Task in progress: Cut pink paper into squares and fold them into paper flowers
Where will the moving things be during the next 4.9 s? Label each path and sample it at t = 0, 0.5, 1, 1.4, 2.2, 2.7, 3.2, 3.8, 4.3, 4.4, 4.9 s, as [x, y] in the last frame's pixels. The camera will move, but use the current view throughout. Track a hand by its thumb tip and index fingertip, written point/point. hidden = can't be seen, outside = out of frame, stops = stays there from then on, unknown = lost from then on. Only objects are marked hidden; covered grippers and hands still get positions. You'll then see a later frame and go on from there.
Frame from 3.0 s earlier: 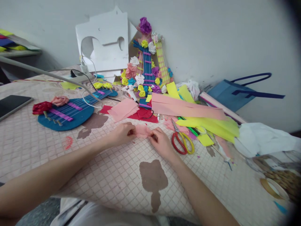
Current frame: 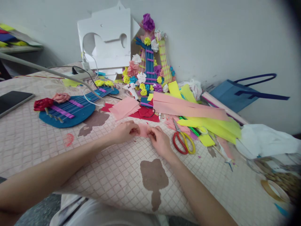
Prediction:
folded pink paper piece: [143, 130] [144, 130] [144, 130] [145, 130] [144, 128] [136, 124] [144, 131] [145, 136] stops
left hand: [134, 133]/[137, 135] [137, 134]/[135, 133] [133, 131]/[134, 130] [136, 128]/[135, 126] [147, 132]/[145, 132] [131, 126]/[133, 114] [138, 131]/[140, 130] [139, 136]/[138, 136] [138, 136]/[137, 137] [138, 136]/[137, 137] [140, 138]/[141, 138]
right hand: [151, 135]/[148, 134] [150, 135]/[149, 134] [154, 133]/[153, 133] [155, 131]/[155, 132] [144, 138]/[145, 134] [149, 135]/[149, 135] [149, 137]/[146, 135] [153, 141]/[151, 139] [153, 141]/[151, 141] [154, 140]/[152, 141] [156, 141]/[152, 139]

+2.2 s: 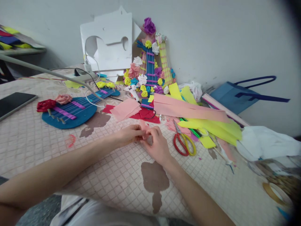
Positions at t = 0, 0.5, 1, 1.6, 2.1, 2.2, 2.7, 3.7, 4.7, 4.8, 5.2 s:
folded pink paper piece: [145, 129] [137, 125] [145, 132] [146, 138] [146, 137] [146, 137] [148, 137] stops
left hand: [148, 134]/[146, 133] [132, 127]/[134, 115] [139, 132]/[141, 131] [140, 137]/[139, 138] [139, 137]/[138, 139] [139, 137]/[138, 139] [141, 140]/[142, 139] [142, 138]/[140, 139] [140, 138]/[139, 139] [140, 137]/[139, 139] [140, 138]/[142, 137]
right hand: [145, 140]/[146, 136] [150, 137]/[150, 137] [150, 138]/[147, 136] [154, 142]/[151, 140] [154, 142]/[152, 142] [155, 142]/[153, 143] [157, 142]/[153, 141] [155, 140]/[156, 143] [154, 139]/[156, 142] [154, 139]/[156, 142] [155, 140]/[155, 140]

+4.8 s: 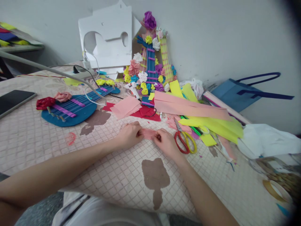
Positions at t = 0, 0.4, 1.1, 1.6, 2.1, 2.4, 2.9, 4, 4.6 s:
left hand: [141, 135]/[139, 136] [140, 135]/[142, 135] [142, 137]/[142, 134] [140, 130]/[145, 129] [149, 136]/[145, 133] [143, 133]/[144, 133] [142, 134]/[144, 134] [142, 129]/[141, 130] [142, 129]/[142, 129]
right hand: [154, 137]/[156, 140] [155, 138]/[155, 138] [155, 138]/[155, 137] [156, 135]/[153, 131] [152, 136]/[152, 134] [154, 136]/[153, 133] [159, 142]/[151, 141] [155, 132]/[155, 134] [155, 132]/[155, 133]

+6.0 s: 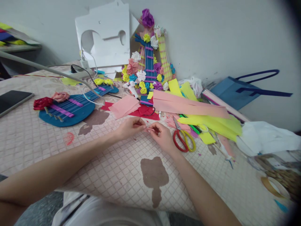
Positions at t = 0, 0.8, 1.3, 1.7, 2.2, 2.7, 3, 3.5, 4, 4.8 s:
right hand: [150, 130]/[149, 131] [152, 129]/[151, 129] [152, 128]/[152, 129] [150, 129]/[151, 128] [149, 130]/[149, 131] [152, 128]/[151, 131] [157, 125]/[153, 128] [150, 130]/[149, 130] [154, 127]/[154, 130] [149, 132]/[150, 134]

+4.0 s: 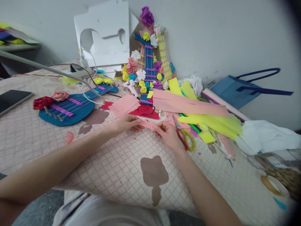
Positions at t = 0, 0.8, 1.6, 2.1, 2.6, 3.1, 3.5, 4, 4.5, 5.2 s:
folded pink paper piece: [149, 126] [145, 130] [148, 128] [153, 126] [178, 118] [178, 120] [178, 121] [175, 121] [175, 121] hidden
red and yellow scissors: [183, 136] [183, 136] [183, 136] [183, 136] [181, 134] [190, 133] [196, 129] [182, 134] [182, 134] [184, 136]
left hand: [144, 123]/[143, 125] [148, 132]/[145, 132] [144, 127]/[141, 130] [145, 126]/[141, 128] [175, 118]/[170, 121] [176, 120]/[173, 120] [175, 122]/[172, 121] [173, 119]/[172, 117] [167, 126]/[168, 127] [122, 111]/[124, 109]
right hand: [154, 126]/[154, 129] [149, 131]/[150, 133] [154, 127]/[153, 131] [164, 124]/[164, 127] [179, 136]/[184, 132] [187, 133]/[193, 130] [192, 132]/[201, 130] [182, 137]/[186, 133] [183, 135]/[186, 132] [151, 132]/[147, 133]

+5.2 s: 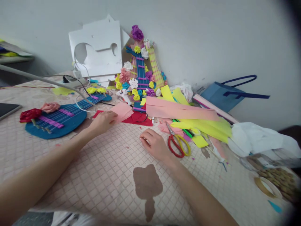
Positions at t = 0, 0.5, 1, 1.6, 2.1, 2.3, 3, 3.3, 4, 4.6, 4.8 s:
pink paper square: [121, 112] [121, 113] [121, 113] [130, 127] [131, 127] [132, 129] [140, 135] stops
left hand: [114, 120]/[118, 117] [111, 120]/[115, 119] [111, 120]/[114, 120] [128, 139]/[129, 139] [127, 135]/[128, 137] [130, 137]/[131, 140] [131, 143]/[133, 146] [132, 144]/[132, 145] [132, 145]/[132, 146] [134, 142]/[134, 143] [136, 141]/[136, 143]
right hand: [144, 139]/[140, 141] [143, 143]/[140, 145] [143, 143]/[140, 145] [143, 142]/[140, 141] [142, 142]/[139, 141] [143, 142]/[139, 135] [148, 144]/[146, 147] [146, 144]/[146, 146] [145, 144]/[145, 145] stops

